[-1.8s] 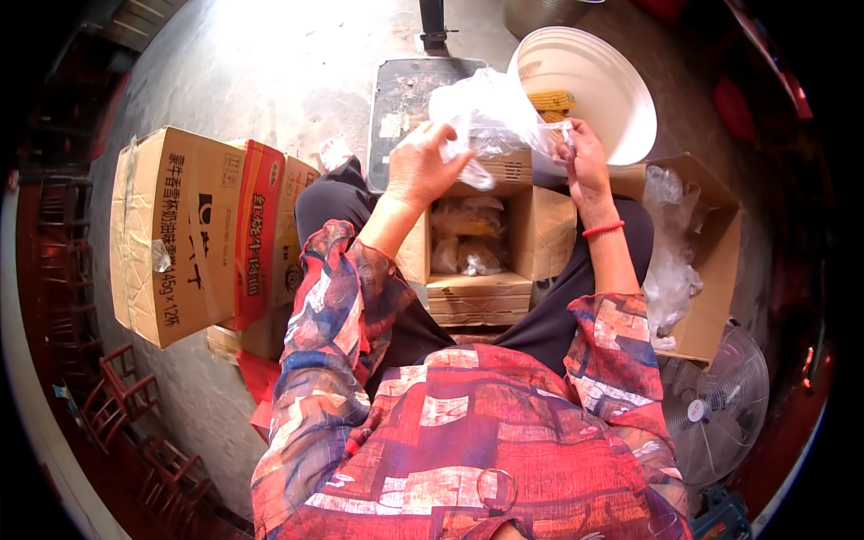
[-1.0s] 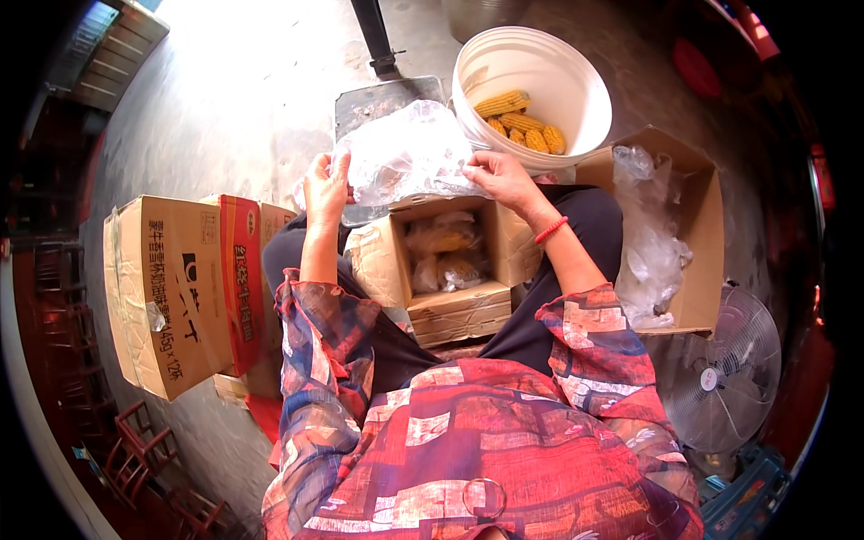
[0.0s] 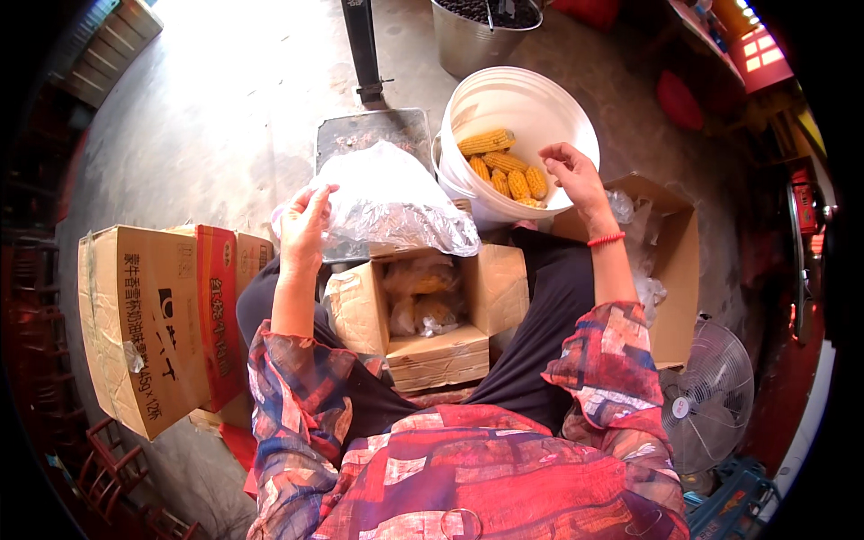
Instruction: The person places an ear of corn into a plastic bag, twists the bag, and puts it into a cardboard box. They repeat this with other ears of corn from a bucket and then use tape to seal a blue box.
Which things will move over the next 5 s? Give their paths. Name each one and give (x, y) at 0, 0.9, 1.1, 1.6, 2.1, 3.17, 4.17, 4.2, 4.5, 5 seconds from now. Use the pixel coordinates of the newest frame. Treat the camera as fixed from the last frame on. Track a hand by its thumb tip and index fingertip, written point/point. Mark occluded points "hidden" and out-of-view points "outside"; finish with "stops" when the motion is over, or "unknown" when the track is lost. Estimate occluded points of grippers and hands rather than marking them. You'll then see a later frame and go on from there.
clear plastic bag: (389, 202) (399, 186) (403, 184) (400, 185) (401, 187) (394, 184) (369, 175) (370, 176) (380, 169) (397, 215)
yellow ear of corn: hidden hidden hidden hidden (516, 139) (430, 198) (378, 183) (380, 183) (389, 175) (401, 232)
left hand: (325, 189)/(333, 187) (365, 196)/(366, 191) (371, 199)/(370, 192) (377, 200)/(375, 196) (366, 186)/(374, 186) (392, 186)/(409, 191) (312, 178)/(317, 160) (308, 178)/(311, 157) (301, 178)/(301, 156) (298, 180)/(312, 193)
right hand: (547, 163)/(541, 156) (495, 157)/(488, 141) (495, 151)/(491, 137) (488, 150)/(488, 144) (521, 151)/(520, 144) (443, 207)/(427, 181) (468, 161)/(462, 159) (469, 154)/(462, 151) (503, 133)/(496, 122) (502, 187)/(509, 189)

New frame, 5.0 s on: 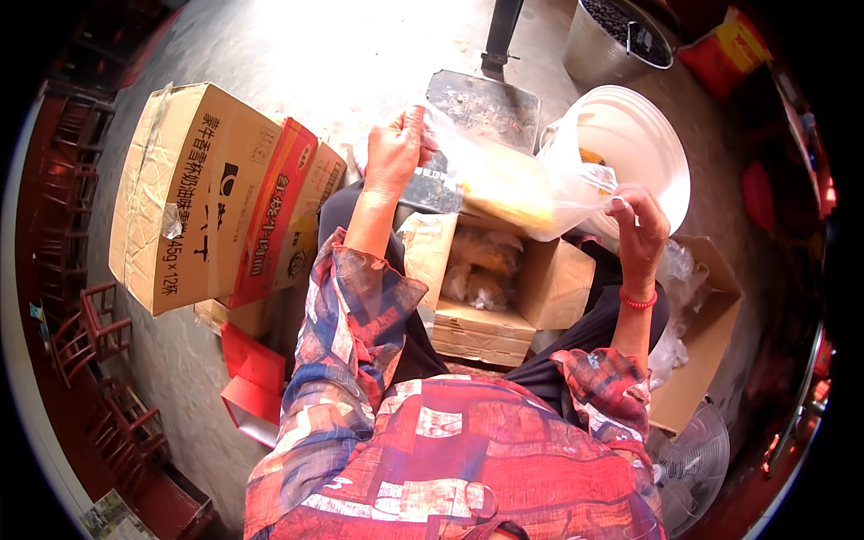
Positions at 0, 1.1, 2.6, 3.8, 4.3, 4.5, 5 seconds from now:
clear plastic bag: (513, 180) (537, 204) (526, 208) (516, 213) (523, 208) (515, 209) (474, 182)
yellow ear of corn: (510, 197) (512, 205) (531, 212) hidden hidden hidden (458, 181)
left hand: (423, 108)/(430, 126) (461, 137)/(494, 145) (510, 166)/(520, 176) (514, 205)/(511, 194) (515, 201)/(520, 193) (537, 207)/(529, 199) (542, 185)/(541, 179)
right hand: (616, 196)/(621, 201) (632, 204)/(637, 198) (551, 207)/(552, 200) (534, 205)/(529, 197) (542, 200)/(536, 189) (550, 207)/(543, 194) (544, 195)/(541, 176)

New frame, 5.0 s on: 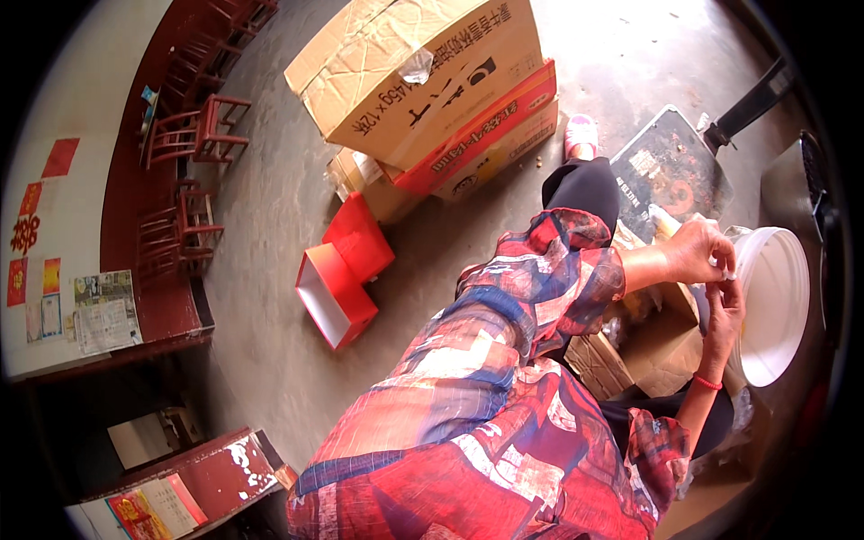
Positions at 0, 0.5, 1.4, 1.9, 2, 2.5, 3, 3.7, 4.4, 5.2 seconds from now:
clear plastic bag: (675, 232) (681, 230) (720, 280) (717, 263) (715, 255) (683, 196) (661, 193) (657, 193) (664, 194) (664, 194)
yellow ear of corn: (664, 221) hidden hidden (721, 278) (719, 267) (687, 202) (663, 198) (660, 197) (668, 200) (668, 200)
left hand: (724, 277)/(726, 272) (727, 279)/(731, 275) (717, 273)/(715, 269) (719, 237)/(716, 242) (718, 219)/(715, 225) (684, 164)/(680, 171) (666, 166)/(666, 172) (654, 177)/(658, 151) (632, 125)/(627, 96) (633, 195)/(632, 146)
right hand: (712, 283)/(717, 267) (722, 274)/(722, 262) (731, 275)/(731, 266) (743, 281)/(745, 272) (747, 288)/(748, 276) (690, 305)/(693, 298) (677, 308)/(683, 300) (677, 304)/(681, 300) (682, 303)/(686, 300) (685, 309)/(687, 304)

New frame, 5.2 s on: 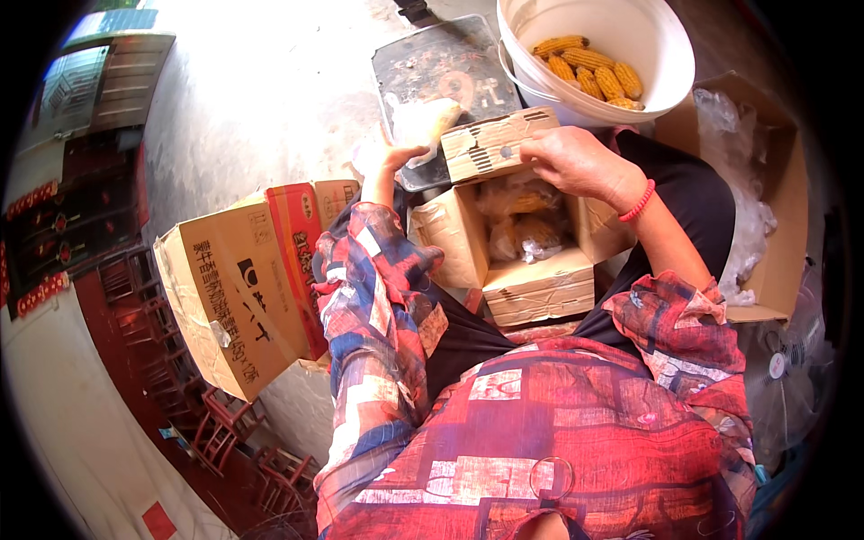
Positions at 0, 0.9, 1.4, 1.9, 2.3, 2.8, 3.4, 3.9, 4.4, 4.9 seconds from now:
clear plastic bag: (425, 123) (374, 109) (514, 227) (542, 225) (535, 221) (538, 223) (527, 222) stops
yellow ear of corn: (431, 124) (383, 112) (527, 241) (549, 225) stops
left hand: (423, 151)/(380, 127) (307, 88)/(327, 81) (455, 161)/(480, 165) (536, 221)/(544, 225) (526, 204)/(512, 188) (522, 234)/(520, 210) (497, 212)/(499, 202) (505, 224)/(503, 215) (500, 229)/(502, 218) (493, 208)/(491, 210)
right hand: (539, 167)/(535, 161) (543, 139)/(537, 132) (553, 95)/(547, 88) (549, 102)/(545, 96) (549, 114)/(544, 106) (542, 130)/(538, 125) (523, 167)/(519, 159) (541, 158)/(532, 152) (680, 174)/(676, 166) (723, 162)/(720, 153)

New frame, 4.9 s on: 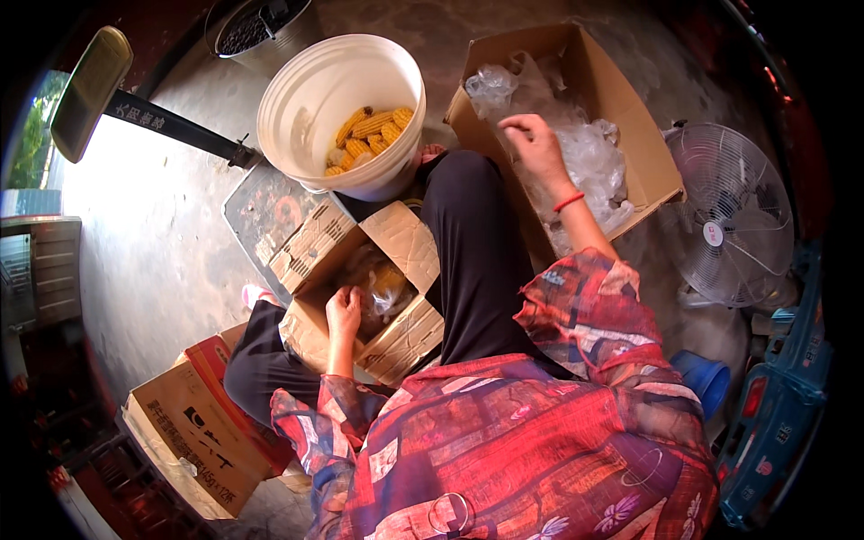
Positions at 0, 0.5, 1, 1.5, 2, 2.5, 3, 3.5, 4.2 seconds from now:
clear plastic bag: (595, 151) (595, 151) (588, 158) (594, 161) (590, 160) (597, 154) (588, 157) (595, 99) (235, 244)
left hand: (357, 290)/(358, 292) (364, 296)/(361, 296) (365, 291)/(362, 291) (360, 290)/(360, 290) (359, 291)/(359, 291) (358, 290)/(359, 291) (358, 284)/(360, 285) (349, 276)/(354, 274) (262, 266)/(259, 252)
right hand: (511, 129)/(504, 123) (575, 175)/(578, 165) (617, 161)/(621, 152) (628, 151)/(630, 153) (628, 150)/(633, 142) (570, 173)/(568, 170) (614, 134)/(618, 135) (646, 86)/(644, 79) (289, 159)/(272, 150)

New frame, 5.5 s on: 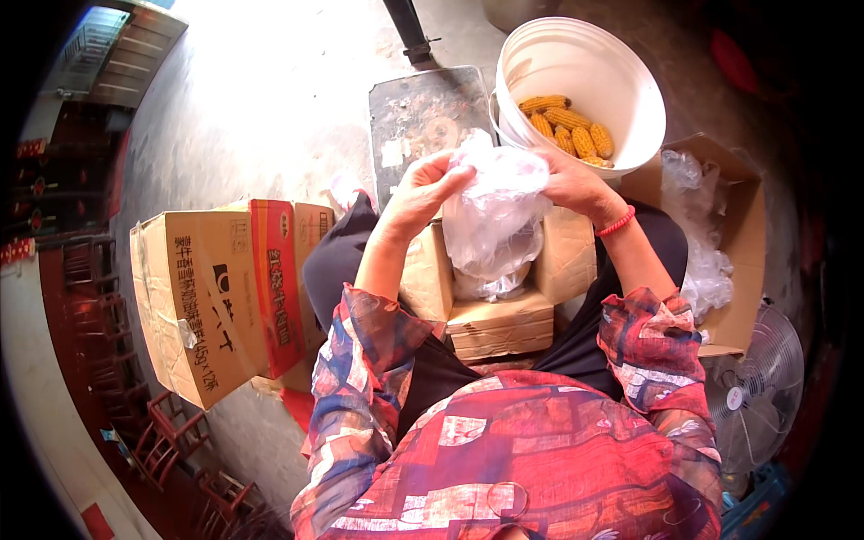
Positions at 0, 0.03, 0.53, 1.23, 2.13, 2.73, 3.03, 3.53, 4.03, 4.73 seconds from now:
clear plastic bag: (494, 209) (493, 201) (461, 164) (440, 172) (449, 179) (448, 160) (445, 152) (440, 152) stops
yellow ear of corn: hidden hidden hidden hidden hidden hidden (590, 139) (590, 139) (574, 136) (569, 133)
left hand: (459, 165)/(466, 147) (454, 161)/(462, 149) (395, 138)/(391, 126) (365, 136)/(366, 132) (402, 194)/(385, 178) (376, 160)/(381, 156) (392, 149)/(394, 154) (393, 158)/(378, 141) (384, 158)/(379, 139) (378, 155)/(379, 132)
right hand: (511, 173)/(499, 176) (510, 172)/(500, 179) (522, 130)/(511, 121) (500, 220)/(486, 193) (505, 157)/(506, 162) (521, 143)/(519, 147) (590, 99)/(590, 100) (588, 145)/(582, 133) (586, 165)/(575, 131) (585, 133)/(574, 125)

